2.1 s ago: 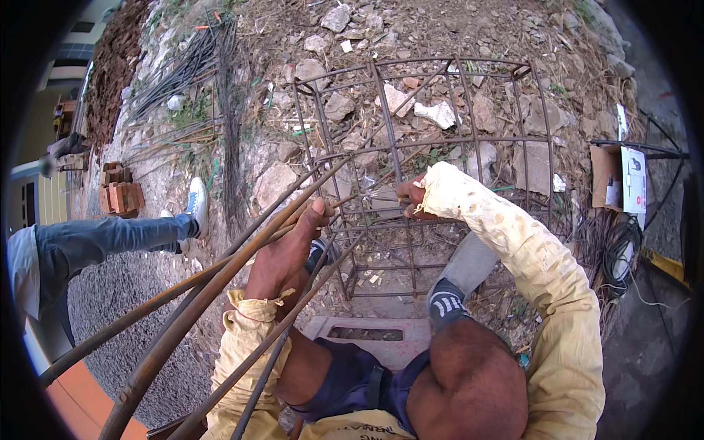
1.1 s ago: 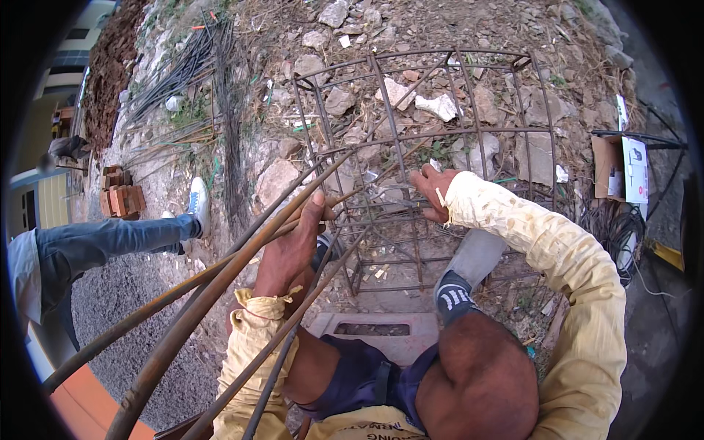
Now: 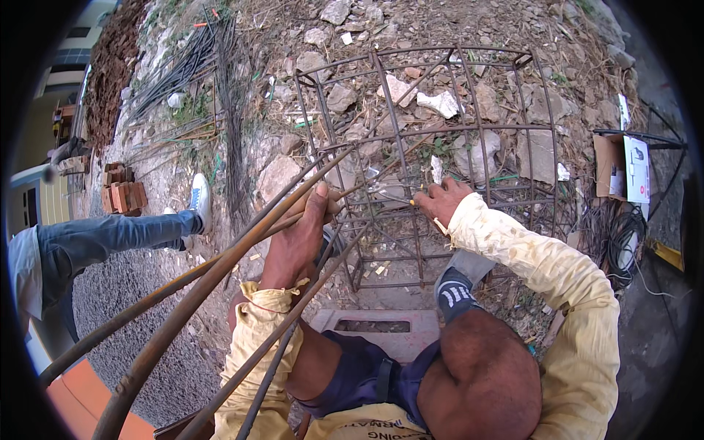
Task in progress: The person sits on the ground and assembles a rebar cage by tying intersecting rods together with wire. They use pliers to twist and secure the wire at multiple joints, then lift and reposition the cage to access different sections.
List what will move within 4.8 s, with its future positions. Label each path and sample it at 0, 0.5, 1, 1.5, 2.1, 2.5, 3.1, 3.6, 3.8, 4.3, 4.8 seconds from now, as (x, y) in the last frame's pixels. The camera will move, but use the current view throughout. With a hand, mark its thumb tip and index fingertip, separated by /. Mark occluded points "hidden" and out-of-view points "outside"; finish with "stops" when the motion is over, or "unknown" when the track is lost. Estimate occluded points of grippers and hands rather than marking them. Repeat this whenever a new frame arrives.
long-handled metal pliers: (401, 200) (400, 189) (406, 207) (409, 208) (406, 206) (406, 216) (402, 217) (409, 202) (410, 195) stops
left hand: (321, 186)/(336, 199) (318, 185)/(332, 201) (318, 180)/(331, 199) (318, 183)/(330, 202) (320, 185)/(332, 202) (333, 195)/(333, 200) (342, 190)/(348, 190) (351, 186)/(362, 192) stops
right hand: (432, 213)/(420, 198) (412, 197)/(424, 185) (414, 222)/(437, 227) (418, 193)/(426, 220) (418, 225)/(431, 200) (417, 206)/(422, 236) (407, 245)/(421, 218) (429, 226)/(431, 193) (434, 215)/(433, 184) (433, 217)/(433, 184) (422, 203)/(432, 192)

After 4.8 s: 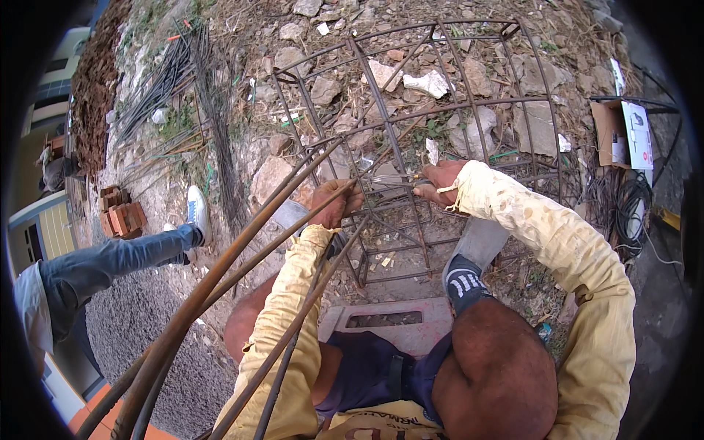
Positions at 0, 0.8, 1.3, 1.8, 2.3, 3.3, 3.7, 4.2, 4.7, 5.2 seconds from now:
long-handled metal pliers: (404, 186) (406, 194) (411, 205) (403, 194) (404, 196) (407, 187) (403, 188) (402, 184) (406, 190) (406, 180)
right hand: (421, 191)/(431, 178) (417, 211)/(429, 187) (416, 198)/(422, 220) (410, 212)/(419, 204) (430, 216)/(424, 177) (428, 206)/(437, 185) (419, 199)/(435, 180) (418, 192)/(432, 178) (430, 214)/(437, 199) (423, 200)/(428, 169)

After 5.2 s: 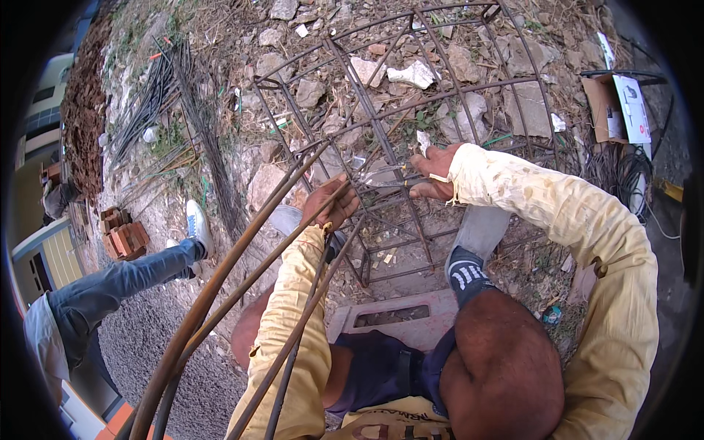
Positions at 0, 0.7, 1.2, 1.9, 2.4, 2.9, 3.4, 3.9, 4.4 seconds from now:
rebar cage with long protruding rods: (400, 131) (400, 131) (401, 136) (421, 159) (421, 159) (421, 159) (421, 159) (421, 143) (418, 145)
long-handled metal pliers: (398, 176) (398, 182) (398, 185) (392, 196) (407, 220) (420, 196) (474, 211) (501, 221) (514, 215)
left hand: (340, 178)/(345, 177) (341, 177)/(346, 178) (311, 193)/(318, 187) (376, 238)/(380, 231) (356, 230)/(368, 223) (369, 183)/(375, 184) (353, 182)/(374, 174) (372, 178)/(374, 172) (379, 138)/(387, 132)
right hand: (417, 195)/(420, 163) (410, 192)/(433, 194) (418, 198)/(425, 176) (405, 208)/(407, 208) (401, 210)/(400, 220) (419, 224)/(421, 199) (468, 234)/(475, 215) (501, 242)/(507, 244) (510, 248)/(516, 248)

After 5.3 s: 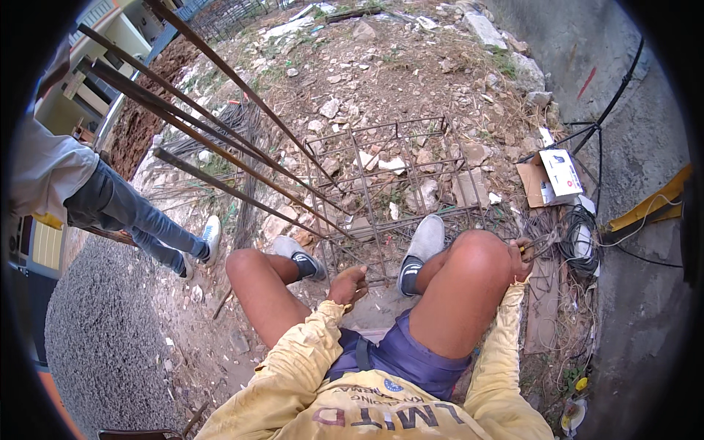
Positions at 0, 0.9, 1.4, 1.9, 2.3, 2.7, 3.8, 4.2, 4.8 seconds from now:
rebar cage with long protruding rods: (387, 203) (387, 203) (387, 203) (393, 206) (387, 200) (390, 194) (404, 133) (385, 152) (375, 173)
long-handled metal pliers: (539, 245) (432, 263) (416, 276) (402, 298) (391, 295) (398, 289) (506, 175) (493, 166) (569, 78)
left hand: (366, 269)/(367, 273) (391, 283)/(402, 259) (290, 220)/(296, 219) (322, 223)/(319, 227) (324, 221)/(330, 231) (325, 205)/(329, 216) (419, 61)/(426, 68) (388, 87)/(394, 92) (403, 106)/(403, 109)
right hand: (514, 242)/(515, 245) (408, 279)/(412, 278) (406, 260)/(407, 262) (396, 282)/(405, 287) (387, 281)/(395, 287) (405, 270)/(404, 274) (520, 152)/(514, 158) (495, 143)/(491, 145) (558, 101)/(557, 106)

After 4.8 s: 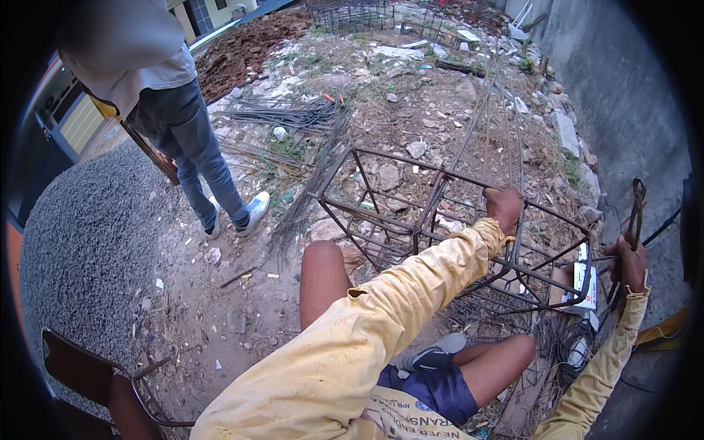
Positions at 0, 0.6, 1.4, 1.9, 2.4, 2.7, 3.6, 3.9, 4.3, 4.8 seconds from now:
rebar cage with long protruding rods: (456, 231) (455, 205) (465, 224) (464, 214) (463, 203) (462, 196) (485, 235) (480, 240) (472, 246) (478, 248)
long-handled metal pliers: (634, 222) (549, 206) hidden hidden hidden (583, 209) (533, 255) (538, 261) (559, 259) (575, 300)
rusty L-shaped rebar rod: hidden hidden (287, 166) (287, 169) (289, 129) (305, 59) (423, 73) (448, 95) (480, 120) (499, 190)
left hand: (511, 190)/(510, 192) (480, 230)/(491, 218) (317, 188)/(311, 189) (315, 174)/(310, 175) (318, 108)/(317, 118) (310, 54)/(311, 69) outside/(379, 30) (397, 30)/(402, 75) (493, 154)/(477, 171) (517, 262)/(498, 251)
right hand: (620, 237)/(617, 239) (557, 220)/(562, 198) (570, 190)/(577, 185) unknown

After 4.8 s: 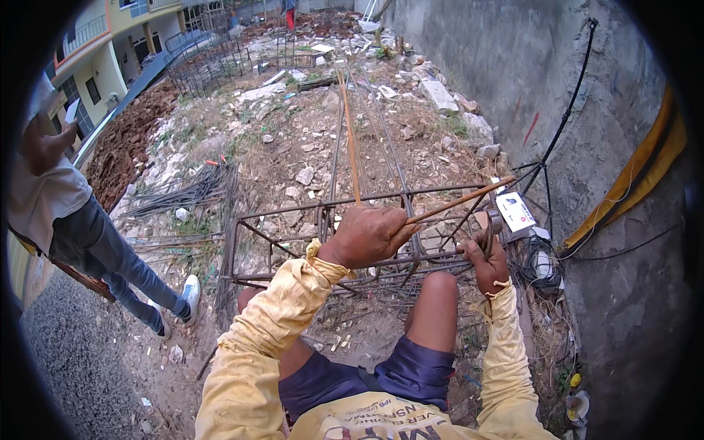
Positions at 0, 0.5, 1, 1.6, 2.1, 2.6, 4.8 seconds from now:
rebar cage with long protruding rods: (368, 236) (372, 266) stops
long-handled metal pliers: (491, 229) (492, 280) (467, 156) (377, 138) (384, 109) (390, 79) (393, 138)
rusty L-shaped rebar rod: (355, 181) (356, 203) (363, 215) (385, 179) (477, 114) (383, 91) (392, 174)
left hand: (413, 229)/(391, 229) (417, 268)/(397, 262) (419, 281)/(413, 271) (365, 278)/(358, 255) (361, 272)/(365, 259) (362, 277)/(362, 261) (391, 216)/(369, 210)
right hand: (471, 241)/(469, 243) (491, 287)/(497, 280) (451, 164)/(447, 164) (359, 139)/(362, 145) (396, 19)/(400, 20) (380, 26)/(379, 28) (386, 145)/(389, 146)

